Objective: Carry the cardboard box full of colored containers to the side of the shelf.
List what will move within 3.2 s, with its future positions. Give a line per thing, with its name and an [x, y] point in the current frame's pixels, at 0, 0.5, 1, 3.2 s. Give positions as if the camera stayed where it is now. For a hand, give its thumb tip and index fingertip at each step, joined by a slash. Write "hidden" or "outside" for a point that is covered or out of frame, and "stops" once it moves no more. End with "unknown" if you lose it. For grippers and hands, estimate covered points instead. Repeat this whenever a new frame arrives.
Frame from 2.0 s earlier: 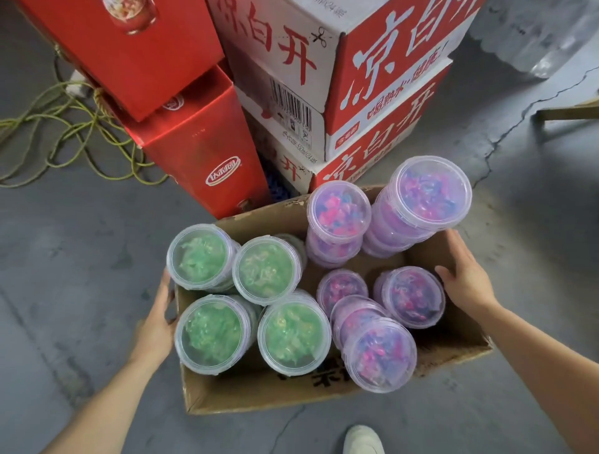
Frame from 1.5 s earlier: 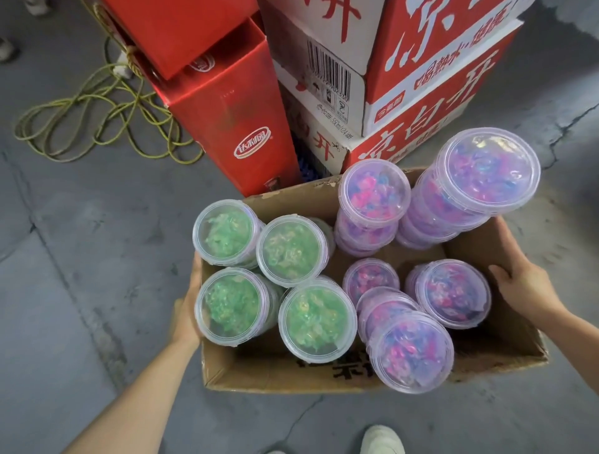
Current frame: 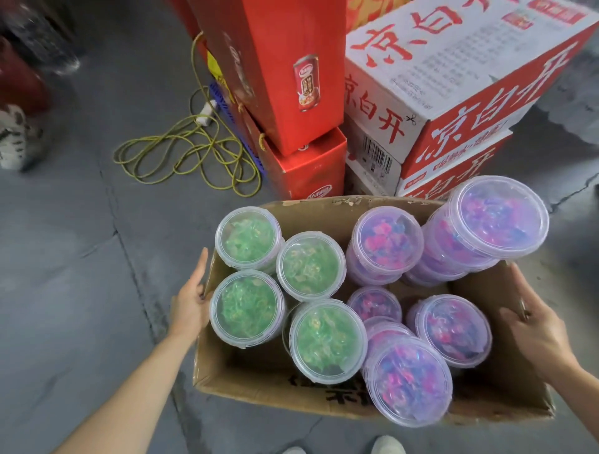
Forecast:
open cardboard box of containers: [370, 314] [282, 314] outside hidden
green tub with pink label: [248, 308] [108, 317] outside hidden
green tub with pink label: [328, 341] [240, 357] outside hidden
green tub with pink label: [311, 266] [212, 240] outside hidden
left hand: [225, 288]/[201, 249] [84, 292]/[42, 234] outside unknown
right hand: [501, 311]/[510, 262] [535, 279]/[534, 193] [454, 24]/outside unknown

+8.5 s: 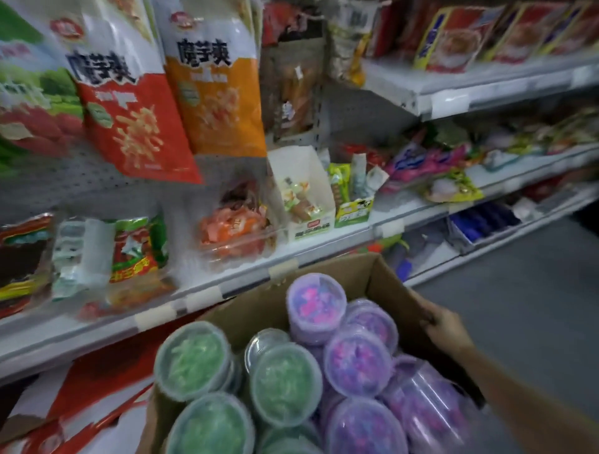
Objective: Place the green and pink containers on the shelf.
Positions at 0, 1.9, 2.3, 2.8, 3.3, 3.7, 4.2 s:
green tub with pink label: hidden [223, 433] [223, 433] [223, 433] [223, 433] [221, 429] [229, 413]

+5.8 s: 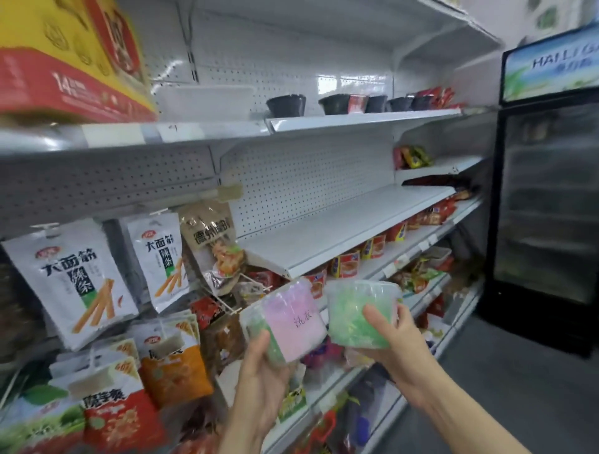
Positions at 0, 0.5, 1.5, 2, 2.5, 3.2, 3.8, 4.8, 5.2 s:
green tub with pink label: [284, 323] [280, 254] [282, 236] [273, 240] [258, 235] [248, 233] [246, 233] [253, 229] [252, 230]
green tub with pink label: [362, 314] [333, 249] [314, 226] [308, 228] [290, 224] [279, 222] stops
left hand: [282, 342]/[290, 313] [283, 256]/[277, 249] [296, 232]/[274, 231] [292, 247]/[271, 240] [276, 239]/[256, 238] [262, 236]/[244, 238] [263, 236]/[242, 239] [271, 236]/[255, 235] [273, 238]/[240, 209]
right hand: [361, 313]/[369, 297] [333, 256]/[344, 236] [307, 237]/[322, 219] [309, 236]/[315, 222] [287, 229]/[296, 220] [276, 227]/[286, 221] [277, 230]/[285, 221] [288, 227]/[294, 209] [301, 228]/[305, 197]

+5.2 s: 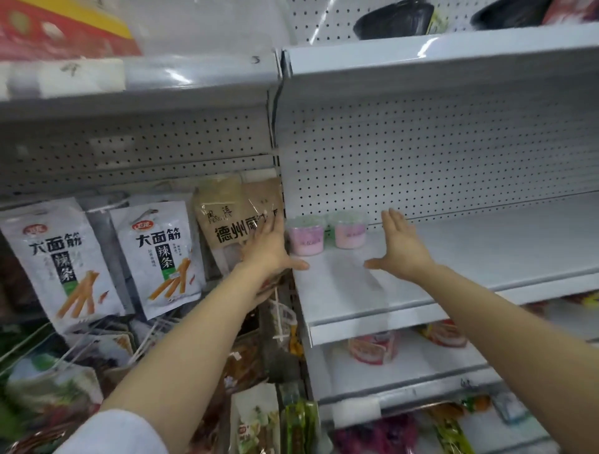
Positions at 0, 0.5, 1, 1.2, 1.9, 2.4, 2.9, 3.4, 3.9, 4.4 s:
left hand: [309, 266]/[277, 209] [246, 323]/[231, 223] outside/[122, 371] outside outside outside outside outside outside outside
right hand: [362, 261]/[387, 207] [331, 330]/[390, 247] outside outside outside outside outside outside outside unknown

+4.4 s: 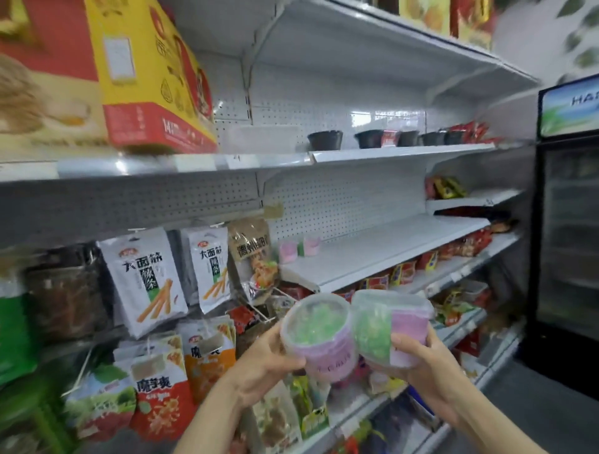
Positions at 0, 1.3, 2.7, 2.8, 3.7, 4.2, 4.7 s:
green tub with pink label: [390, 328] [339, 237] [327, 247] stops
green tub with pink label: [321, 337] [305, 250] [301, 253] stops
left hand: [307, 367]/[312, 318] [318, 255]/[303, 248] [318, 259]/[293, 251] [319, 258]/[292, 252] [319, 260]/[291, 226] [306, 272]/[292, 224] [286, 310]/[273, 248]
right hand: [388, 347]/[385, 307] [335, 246]/[340, 240] [325, 256]/[331, 248] [325, 254]/[331, 247] [342, 247]/[346, 217] [337, 259]/[346, 218] [341, 301]/[356, 248]

